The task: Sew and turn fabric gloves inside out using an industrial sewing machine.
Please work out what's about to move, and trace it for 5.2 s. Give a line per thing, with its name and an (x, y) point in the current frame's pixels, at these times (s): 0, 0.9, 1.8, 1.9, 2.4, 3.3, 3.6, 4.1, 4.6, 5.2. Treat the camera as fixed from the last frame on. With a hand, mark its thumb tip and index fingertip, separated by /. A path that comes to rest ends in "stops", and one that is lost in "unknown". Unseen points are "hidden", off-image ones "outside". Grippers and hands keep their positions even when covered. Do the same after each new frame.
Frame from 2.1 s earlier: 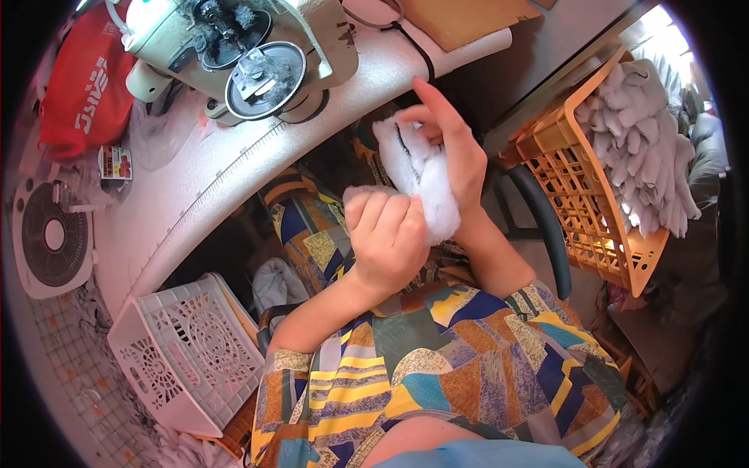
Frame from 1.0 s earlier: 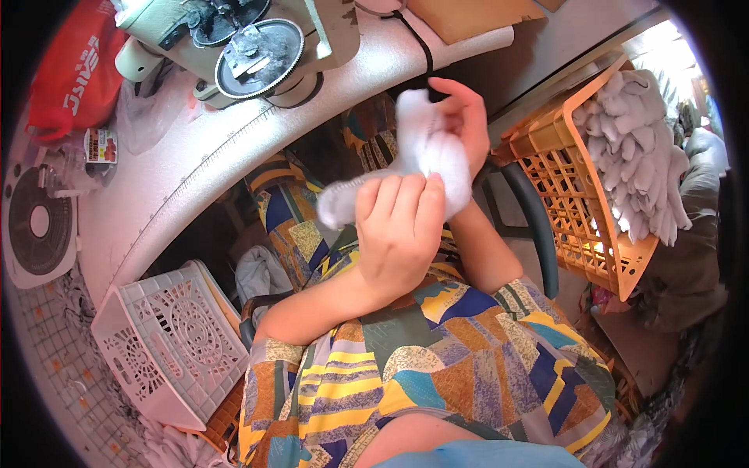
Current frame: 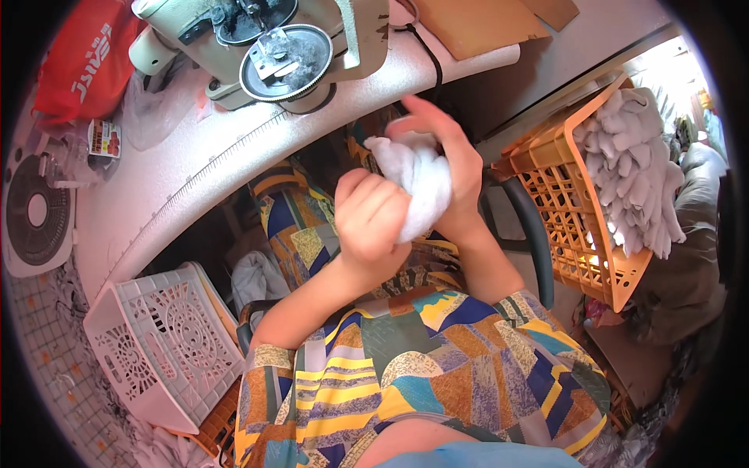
white fleece-lined glove: (417, 181) (417, 220) (375, 187) (378, 192) (400, 183) (386, 231) (377, 234) (367, 233) stops
left hand: (406, 207)/(402, 195) (407, 169)/(405, 150) (331, 184)/(341, 179) (330, 190)/(332, 189) (369, 186)/(378, 161) (368, 218)/(347, 208) (361, 223)/(346, 219) (353, 224)/(342, 213) (354, 230)/(341, 216) (357, 227)/(338, 223)
right hand: (392, 165)/(409, 109) (425, 200)/(403, 97) (460, 146)/(456, 125) (447, 126)/(426, 123) (407, 142)/(399, 139) (425, 161)/(415, 164) (477, 153)/(460, 149) (385, 241)/(394, 202) (386, 249)/(391, 203) (384, 242)/(370, 214)

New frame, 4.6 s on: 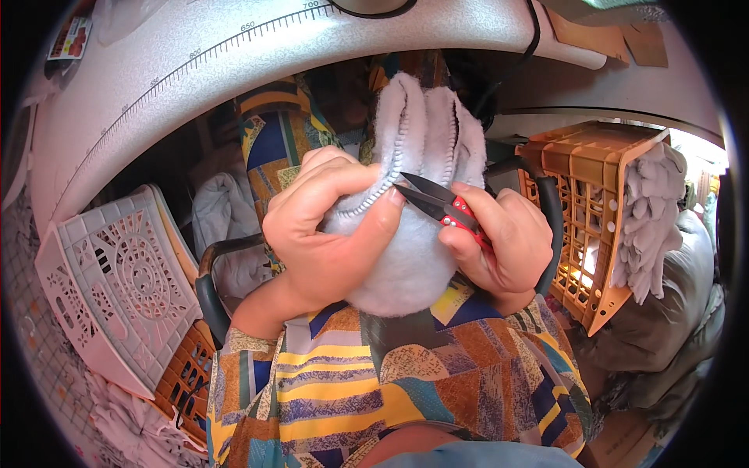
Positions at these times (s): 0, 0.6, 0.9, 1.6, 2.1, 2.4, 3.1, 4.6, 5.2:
white fleece-lined glove: (410, 213) (411, 207) (414, 207) (421, 195) (422, 190) (422, 193) (420, 191) (422, 206) (426, 207)
red-handled thread snips: (454, 209) (455, 219) (441, 217) (432, 219) (431, 236) (434, 235) (432, 230) (447, 237) (450, 244)
left hand: (392, 198)/(381, 176) (399, 197)/(375, 185) (389, 201)/(377, 181) (402, 215)/(391, 206) (403, 224)/(394, 212) (401, 226)/(393, 208) (399, 223)/(395, 204) (396, 230)/(393, 210) (399, 238)/(400, 218)
right hand: (426, 232)/(459, 181) (431, 225)/(435, 191) (437, 228)/(429, 182) (428, 224)/(426, 184) (426, 227)/(417, 199) (428, 233)/(423, 200) (431, 239)/(426, 198) (435, 243)/(434, 204) (434, 250)/(441, 207)

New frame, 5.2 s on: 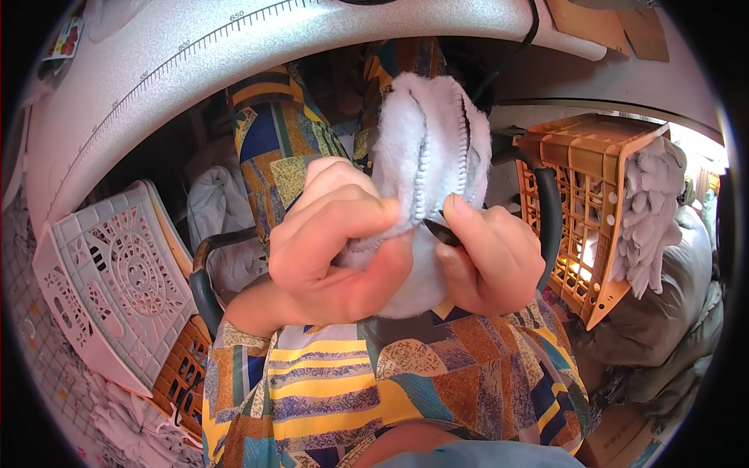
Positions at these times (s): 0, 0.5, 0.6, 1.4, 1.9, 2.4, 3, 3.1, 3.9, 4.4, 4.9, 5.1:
white fleece-lined glove: (421, 197) (415, 197) (416, 198) (414, 196) (423, 203) (422, 204) (427, 214) (429, 213) (419, 216) (379, 181) (363, 161) (351, 137)
red-handled thread snips: (447, 235) (439, 235) (439, 235) (441, 237) (498, 239) (446, 236) (521, 255) (505, 252) (615, 158) (665, 165) (653, 173) (629, 142)
left hand: (394, 228)/(394, 208) (387, 226)/(387, 208) (388, 229)/(388, 207) (386, 228)/(392, 206) (391, 234)/(399, 211) (387, 228)/(391, 209) (390, 233)/(393, 218) (389, 234)/(393, 218) (384, 216)/(397, 198) (315, 155)/(325, 138) (358, 109)/(344, 85) (325, 69)/(312, 61)
right hand: (430, 241)/(437, 196) (431, 245)/(436, 198) (431, 246)/(435, 199) (434, 251)/(434, 199) (443, 252)/(454, 195) (437, 249)/(436, 198) (461, 260)/(482, 204) (460, 261)/(481, 202) (600, 153)/(573, 135) (693, 156)/(677, 165) (681, 165)/(662, 163) (653, 123)/(637, 125)

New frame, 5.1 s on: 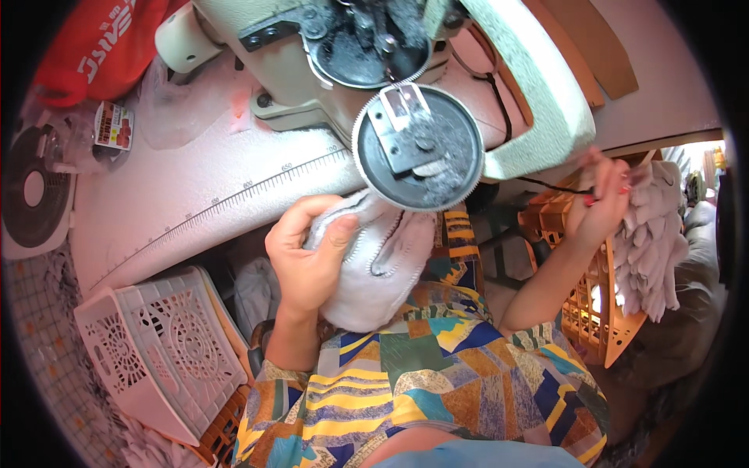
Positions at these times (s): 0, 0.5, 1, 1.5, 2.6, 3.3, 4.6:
white fleece-lined glove: (374, 260) (360, 232) (369, 222) (369, 199) (372, 204) (330, 199) (311, 173)
left hand: (352, 216)/(343, 206) (348, 185)/(328, 165) (362, 161)/(350, 147) (356, 129)/(343, 115) (360, 148)/(341, 126) (321, 151)/(309, 122) (338, 150)/(350, 131)
right hand: (621, 168)/(606, 177) (490, 201)/(493, 182) (375, 172)/(396, 136) (366, 138)/(374, 101) (369, 187)/(392, 143) (420, 303)/(423, 277) (391, 73)/(379, 59)

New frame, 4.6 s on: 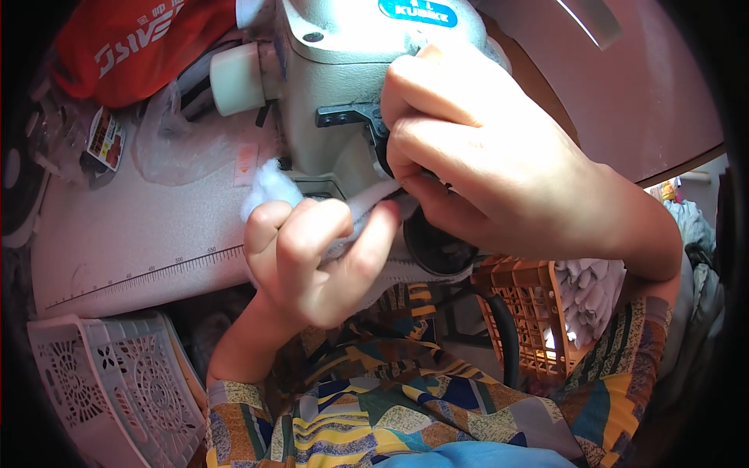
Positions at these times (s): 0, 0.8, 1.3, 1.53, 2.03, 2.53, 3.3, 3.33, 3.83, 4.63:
white fleece-lined glove: (349, 240) (347, 240) (353, 246) (367, 272) (370, 294) (376, 286) (382, 279) (382, 279) (374, 270) (359, 262)
left hand: (361, 222)/(386, 211) (366, 233)/(384, 235) (376, 246)/(361, 249) (373, 235)/(335, 196) (365, 236)/(348, 225) (362, 243)/(349, 223) (358, 241)/(351, 224) (358, 239)/(350, 223) (348, 227)/(334, 222) (330, 228)/(333, 207)
right hand: (421, 170)/(426, 164) (435, 231)/(425, 203) (419, 227)/(423, 203) (410, 221)/(414, 206) (436, 200)/(435, 181) (433, 216)/(421, 198) (427, 177)/(442, 163) (430, 180)/(441, 165) (495, 193)/(506, 126) (624, 270)/(613, 214)

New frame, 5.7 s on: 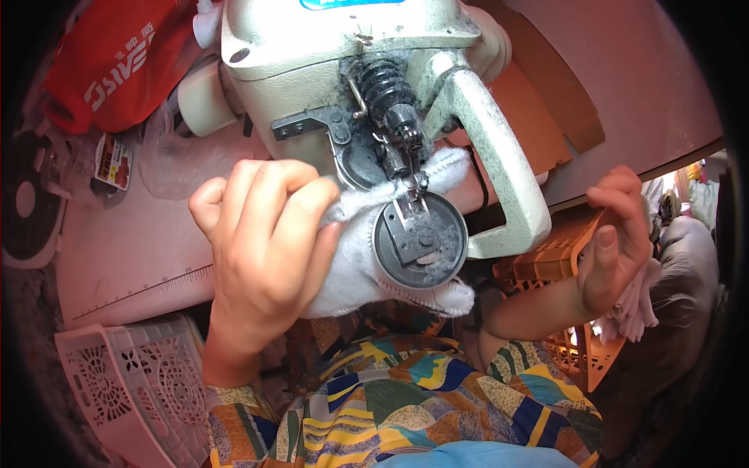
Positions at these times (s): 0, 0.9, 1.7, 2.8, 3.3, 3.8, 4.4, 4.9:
white fleece-lined glove: (360, 252) (380, 289) (429, 351) (425, 341) (414, 336) (416, 336) stops
red-handled thread snips: hidden hidden hidden (442, 234) (486, 260) (459, 282) (542, 260) (578, 248)
left hand: (327, 223)/(327, 195) (350, 238)/(341, 233) (402, 332)/(394, 321) (377, 310)/(372, 306) (372, 312)/(359, 309) (386, 321)/(369, 319) (419, 334)/(386, 304) (416, 328)/(403, 289)
right hand: (600, 235)/(590, 191) (404, 244)/(397, 225) (435, 308)/(415, 273) (453, 224)/(449, 224) (466, 254)/(458, 250) (427, 316)/(431, 294) (528, 261)/(518, 271) (567, 242)/(552, 242)

